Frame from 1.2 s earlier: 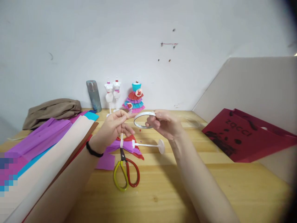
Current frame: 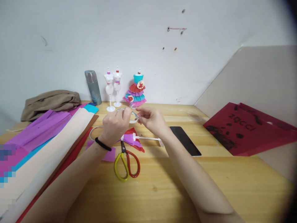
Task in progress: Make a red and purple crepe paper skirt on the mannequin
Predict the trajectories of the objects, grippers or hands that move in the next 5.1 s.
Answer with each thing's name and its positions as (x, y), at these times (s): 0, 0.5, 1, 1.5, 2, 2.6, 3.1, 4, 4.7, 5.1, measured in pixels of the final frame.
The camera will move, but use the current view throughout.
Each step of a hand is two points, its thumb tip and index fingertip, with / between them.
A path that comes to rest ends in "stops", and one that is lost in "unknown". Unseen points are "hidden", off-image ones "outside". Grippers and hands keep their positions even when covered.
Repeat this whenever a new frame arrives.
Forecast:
white tape roll: (132, 117) (132, 118) (130, 118) (132, 118) (148, 124) (150, 127) stops
left hand: (127, 111)/(127, 115) (129, 112)/(127, 116) (123, 110)/(123, 113) (123, 106)/(122, 109) (129, 110)/(127, 114) (135, 117)/(134, 122) (134, 117)/(134, 120) (121, 117)/(125, 110) (133, 120)/(131, 122) (134, 120)/(131, 123)
right hand: (138, 118)/(134, 110) (137, 121)/(132, 111) (141, 120)/(135, 107) (142, 121)/(139, 124) (148, 122)/(146, 122) (137, 114)/(139, 116) (138, 114)/(139, 117) (137, 111)/(139, 114) (134, 118)/(137, 121) (143, 114)/(140, 109)

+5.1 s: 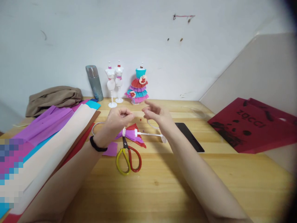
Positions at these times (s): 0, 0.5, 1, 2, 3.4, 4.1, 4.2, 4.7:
left hand: (136, 115)/(132, 119) (137, 118)/(135, 121) (127, 108)/(127, 105) (127, 117)/(126, 112) (123, 120)/(127, 114) (124, 123)/(129, 117) (126, 125)/(130, 118) (121, 126)/(129, 122)
right hand: (145, 110)/(142, 105) (138, 117)/(141, 118) (143, 114)/(145, 116) (128, 134)/(127, 127) (128, 141)/(125, 135) (130, 140)/(125, 140) stops

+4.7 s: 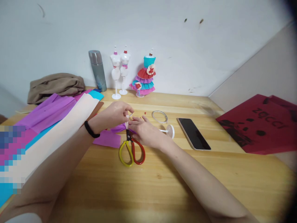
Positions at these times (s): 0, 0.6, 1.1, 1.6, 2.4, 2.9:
narrow cream paper strip: (127, 121) (127, 121) (127, 118) (128, 118) (130, 119) (132, 116)
left hand: (126, 118)/(134, 114) (125, 118)/(133, 114) (126, 113)/(133, 109) (128, 112)/(133, 107) (133, 115)/(138, 111) (133, 115)/(140, 112)

